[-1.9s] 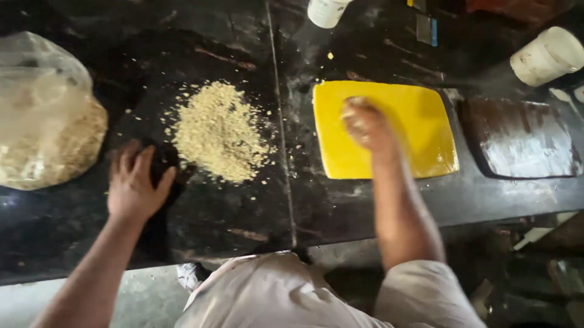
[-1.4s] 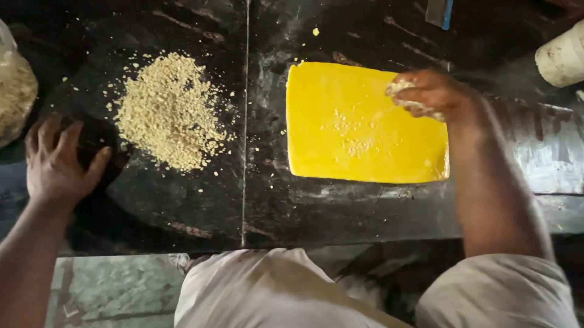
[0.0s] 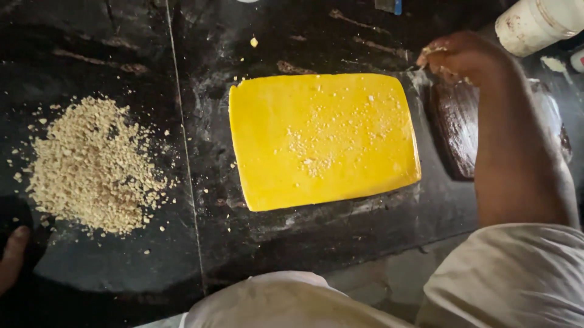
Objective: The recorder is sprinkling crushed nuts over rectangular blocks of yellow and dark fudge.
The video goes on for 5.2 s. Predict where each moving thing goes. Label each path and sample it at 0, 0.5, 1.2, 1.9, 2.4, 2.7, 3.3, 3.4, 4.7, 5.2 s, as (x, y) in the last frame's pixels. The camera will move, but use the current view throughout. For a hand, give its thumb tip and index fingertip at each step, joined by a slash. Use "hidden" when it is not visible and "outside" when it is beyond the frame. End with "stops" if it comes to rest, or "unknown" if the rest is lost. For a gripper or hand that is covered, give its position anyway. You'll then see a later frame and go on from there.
handful of crushed nuts: (433, 58) (448, 49) (442, 76) (426, 106) (417, 120) (393, 123) (364, 118) (364, 112) hidden hidden
left hand: (27, 232)/(28, 238) (25, 226)/(20, 226) (30, 220)/(25, 217) (40, 216)/(39, 217) (33, 224)/(44, 226) (34, 228)/(31, 227) (31, 214)/(7, 206) (35, 213)/(10, 206) (35, 219)/outside (24, 218)/outside
right hand: (430, 66)/(422, 63) (439, 54)/(433, 50) (437, 82)/(430, 77) (423, 104)/(417, 104) (413, 130)/(406, 124) (392, 127)/(383, 124) (359, 125)/(351, 123) (362, 115)/(354, 113) (405, 42)/(418, 23) (249, 144)/(246, 116)

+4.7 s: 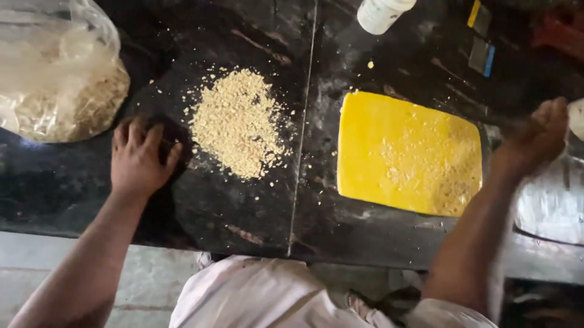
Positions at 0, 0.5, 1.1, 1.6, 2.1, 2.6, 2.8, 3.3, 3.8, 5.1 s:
handful of crushed nuts: hidden hidden (251, 118) (400, 88) (438, 71) (460, 82) (456, 73) (472, 84) (499, 93) (409, 124)
left hand: (177, 147)/(160, 127) (176, 142)/(157, 120) (169, 139)/(153, 114) (172, 141)/(156, 118) (178, 146)/(164, 125) (198, 143)/(181, 125) (200, 147)/(184, 130) (201, 150)/(184, 135) (202, 150)/(184, 139) (182, 138)/(176, 134)
right hand: (499, 103)/(514, 91) (345, 145)/(352, 122) (244, 119)/(248, 108) (412, 65)/(407, 65) (439, 57)/(433, 55) (461, 72)/(455, 73) (453, 68)/(449, 73) (467, 80)/(467, 86) (495, 83)/(493, 91) (404, 127)/(400, 124)

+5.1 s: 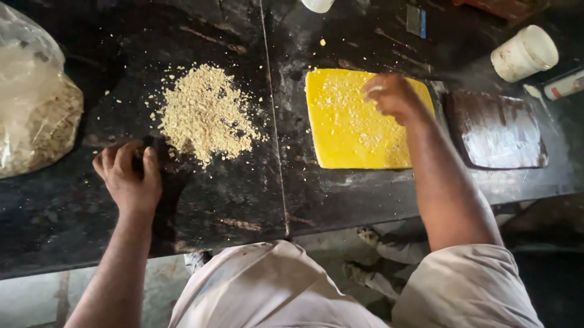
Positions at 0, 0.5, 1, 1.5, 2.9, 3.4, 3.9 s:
handful of crushed nuts: (372, 92) (360, 96) (347, 110) (378, 131) hidden hidden (210, 105)
left hand: (148, 150)/(141, 148) (145, 153)/(136, 149) (143, 156)/(134, 152) (147, 158)/(138, 152) (150, 154)/(138, 150) (131, 161)/(118, 150) (131, 157)/(117, 147)
right hand: (369, 96)/(364, 94) (357, 103)/(350, 100) (344, 113)/(338, 110) (374, 128)/(368, 127) (391, 105)/(395, 86) (190, 153)/(208, 121) (206, 101)/(207, 98)

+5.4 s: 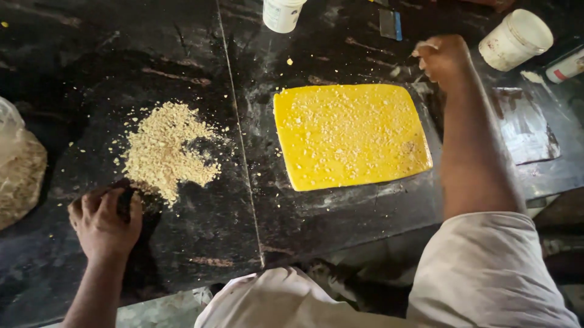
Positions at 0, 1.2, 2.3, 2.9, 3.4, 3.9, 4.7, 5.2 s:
handful of crushed nuts: (421, 55) (398, 71) (307, 76) (297, 84) (304, 114) (291, 119) (356, 135) (400, 138)
left hand: (134, 198)/(118, 195) (143, 201)/(126, 200) (141, 198)/(124, 194) (130, 203)/(111, 194) (118, 200)/(101, 189) (113, 203)/(98, 192) (125, 203)/(112, 194) (123, 203)/(113, 199)
right hand: (418, 49)/(416, 52) (397, 77)/(390, 74) (310, 77)/(303, 81) (300, 84)/(292, 83) (304, 116)/(300, 116) (295, 123)/(286, 119) (352, 134)/(347, 135) (397, 137)/(397, 133)

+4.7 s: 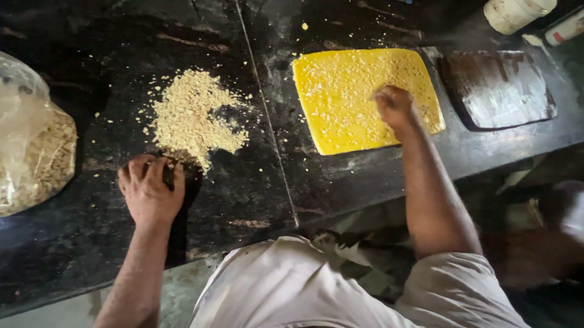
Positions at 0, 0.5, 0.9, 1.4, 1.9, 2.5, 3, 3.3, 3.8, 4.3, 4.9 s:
handful of crushed nuts: (380, 98) (417, 100) (480, 70) (432, 54) (339, 81) (227, 113) (424, 103) (453, 88) (457, 75) (456, 57) (411, 42)
left hand: (178, 169)/(163, 161) (172, 169)/(161, 167) (177, 173)/(165, 172) (183, 177)/(168, 168) (189, 165)/(175, 158) (191, 163)/(176, 153) (192, 162)/(176, 156) (197, 172)/(181, 169) (176, 184)/(163, 178) (178, 182)/(166, 179) (193, 174)/(179, 175)
right hand: (376, 98)/(371, 99) (414, 100)/(414, 96) (474, 70)/(469, 71) (445, 40)/(446, 45) (223, 156)/(232, 121) (225, 110)/(226, 108) (416, 89)/(417, 91) (451, 83)/(450, 81) (452, 72)/(450, 73) (452, 53)/(447, 55) (405, 42)/(400, 42)

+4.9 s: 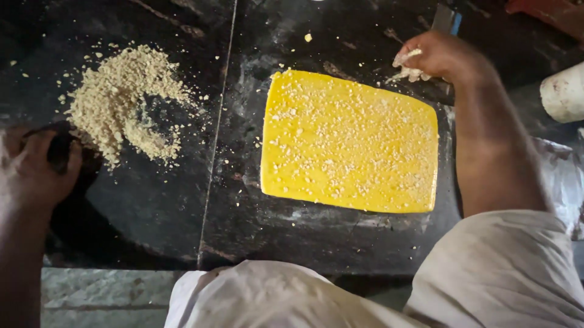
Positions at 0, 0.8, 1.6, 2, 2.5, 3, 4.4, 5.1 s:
handful of crushed nuts: (411, 67) (331, 45) (397, 78) (422, 87) (444, 97) (453, 103) (412, 161) (381, 169)
left hand: (71, 149)/(49, 145) (73, 154)/(51, 150) (71, 155)/(50, 153) (68, 163)/(54, 154) (77, 158)/(61, 151) (79, 155)/(59, 149) (69, 165)/(58, 155) (75, 155)/(56, 148)
right hand: (402, 64)/(398, 63) (322, 42)/(318, 43) (393, 79)/(387, 74) (420, 83)/(414, 85) (445, 96)/(440, 93) (454, 100)/(443, 95) (410, 155)/(401, 152) (374, 171)/(372, 162)

